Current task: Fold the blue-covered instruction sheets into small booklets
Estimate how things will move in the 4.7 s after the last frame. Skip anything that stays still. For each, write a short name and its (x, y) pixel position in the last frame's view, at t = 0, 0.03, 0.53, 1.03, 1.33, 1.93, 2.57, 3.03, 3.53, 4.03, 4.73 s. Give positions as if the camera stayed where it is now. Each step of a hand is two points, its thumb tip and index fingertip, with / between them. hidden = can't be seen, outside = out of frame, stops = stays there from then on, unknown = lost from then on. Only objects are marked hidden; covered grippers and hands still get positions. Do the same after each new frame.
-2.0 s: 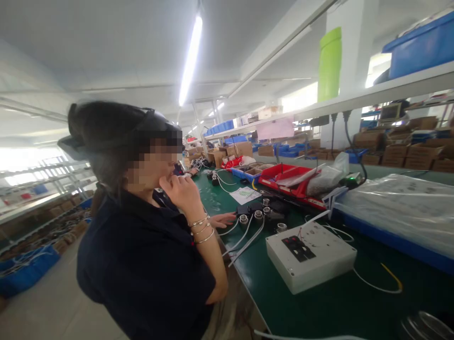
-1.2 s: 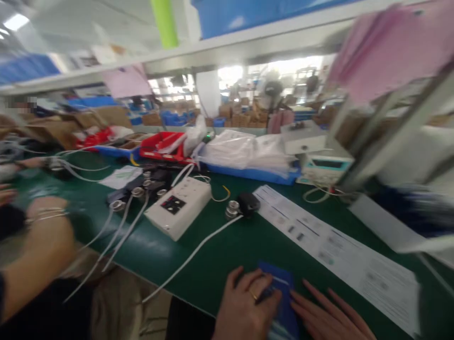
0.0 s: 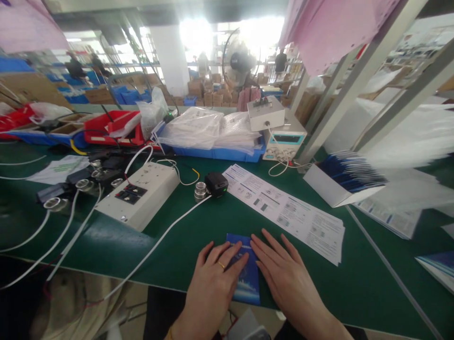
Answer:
blue-covered folded booklet: (243, 269) (244, 270) (251, 267) (239, 267) (231, 266) (438, 246) (427, 255) stops
blue-covered instruction sheet: (282, 210) (282, 210) (282, 210) (282, 210) (282, 210) (282, 210) (282, 210) (291, 225) (292, 222) (295, 218) (298, 219)
left hand: (235, 268)/(248, 256) (235, 268)/(248, 256) (242, 272)/(247, 260) (232, 268)/(238, 254) (227, 242)/(233, 225) unknown

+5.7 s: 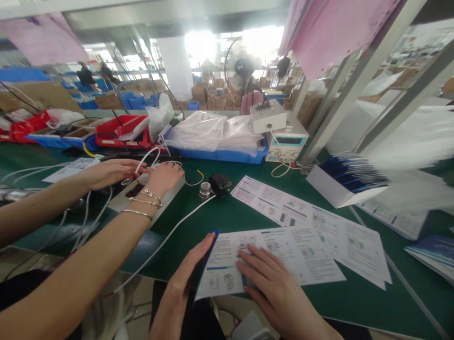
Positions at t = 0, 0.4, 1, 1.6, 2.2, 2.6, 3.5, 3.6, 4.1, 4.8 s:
blue-covered instruction sheet: (270, 260) (271, 257) (265, 253) (264, 251) (264, 251) (264, 251) (259, 250) (260, 252) (261, 256) (263, 265)
right hand: (253, 282)/(236, 266) (255, 281)/(235, 262) (256, 281)/(237, 263) (257, 280)/(238, 263) (256, 280)/(238, 263) (255, 279)/(238, 262) (245, 273)/(228, 262) (246, 274)/(228, 263) (248, 276)/(229, 264) (240, 275)/(225, 258)

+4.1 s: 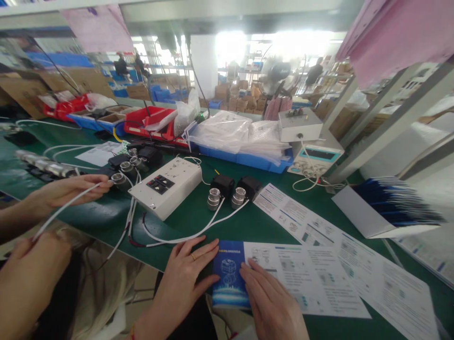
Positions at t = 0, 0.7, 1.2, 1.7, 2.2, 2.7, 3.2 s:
left hand: (215, 274)/(220, 249) (210, 268)/(223, 264) (209, 281)/(222, 244) (213, 285)/(222, 239) (212, 226)/(214, 225) (211, 271)/(224, 246) (214, 263)/(223, 242)
right hand: (259, 291)/(240, 273) (252, 289)/(237, 267) (254, 285)/(235, 266) (254, 282)/(235, 266) (251, 286)/(234, 264) (253, 287)/(236, 266) (255, 284)/(237, 267)

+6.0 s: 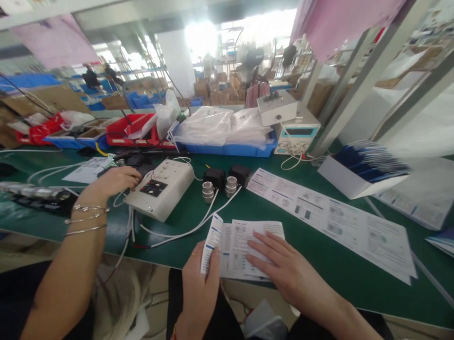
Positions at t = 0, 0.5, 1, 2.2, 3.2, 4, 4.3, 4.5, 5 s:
left hand: (214, 249)/(216, 246) (214, 253)/(213, 251) (216, 257)/(216, 249) (217, 257)/(219, 245) (218, 257)/(221, 245) (229, 263)/(227, 246) (228, 248)/(235, 244) (227, 245)/(236, 239) (230, 252)/(244, 239)
right hand: (272, 263)/(246, 259) (265, 266)/(238, 263) (255, 276)/(238, 265) (256, 276)/(237, 264) (255, 274)/(237, 265) (255, 275)/(235, 263) (252, 275)/(242, 273) (251, 274)/(237, 270) (284, 266)/(263, 257)

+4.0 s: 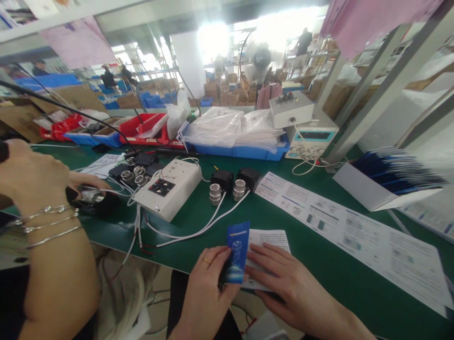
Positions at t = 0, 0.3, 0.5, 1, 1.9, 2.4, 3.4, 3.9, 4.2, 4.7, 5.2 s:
blue-covered instruction sheet: (255, 257) (258, 257) (257, 257) (258, 258) (259, 256) (259, 258) (260, 256) (268, 272) (273, 279) (265, 269) (257, 269)
left hand: (235, 270)/(233, 252) (234, 255)/(242, 251) (234, 251)/(242, 245) (236, 259)/(251, 246) (239, 261)/(268, 253) (237, 263)/(271, 254) (238, 259)/(269, 254) (239, 269)/(245, 252) (248, 283)/(250, 263) (260, 296)/(251, 266) (237, 277)/(239, 256)
right hand: (262, 286)/(241, 271) (259, 285)/(248, 283) (258, 285)/(243, 278) (295, 279)/(271, 267) (282, 256)/(267, 242) (323, 306)/(291, 291) (306, 261)/(286, 251) (322, 309)/(313, 291) unknown

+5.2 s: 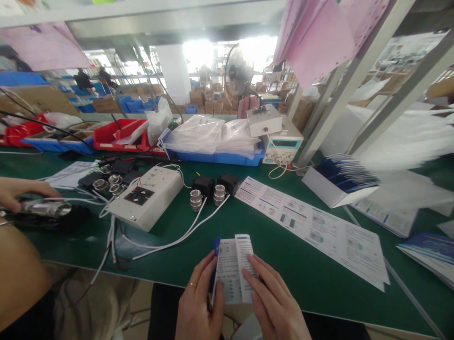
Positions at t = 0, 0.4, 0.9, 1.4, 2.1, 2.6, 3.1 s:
blue-covered instruction sheet: (234, 270) (216, 261) stops
left hand: (215, 281)/(217, 259) (203, 263)/(205, 255) (201, 261)/(206, 261) (201, 260)/(205, 260) (202, 261)/(205, 260) (205, 264)/(204, 259) (207, 268)/(206, 257)
right hand: (256, 290)/(243, 272) (237, 276)/(220, 264) (232, 279)/(217, 266) stops

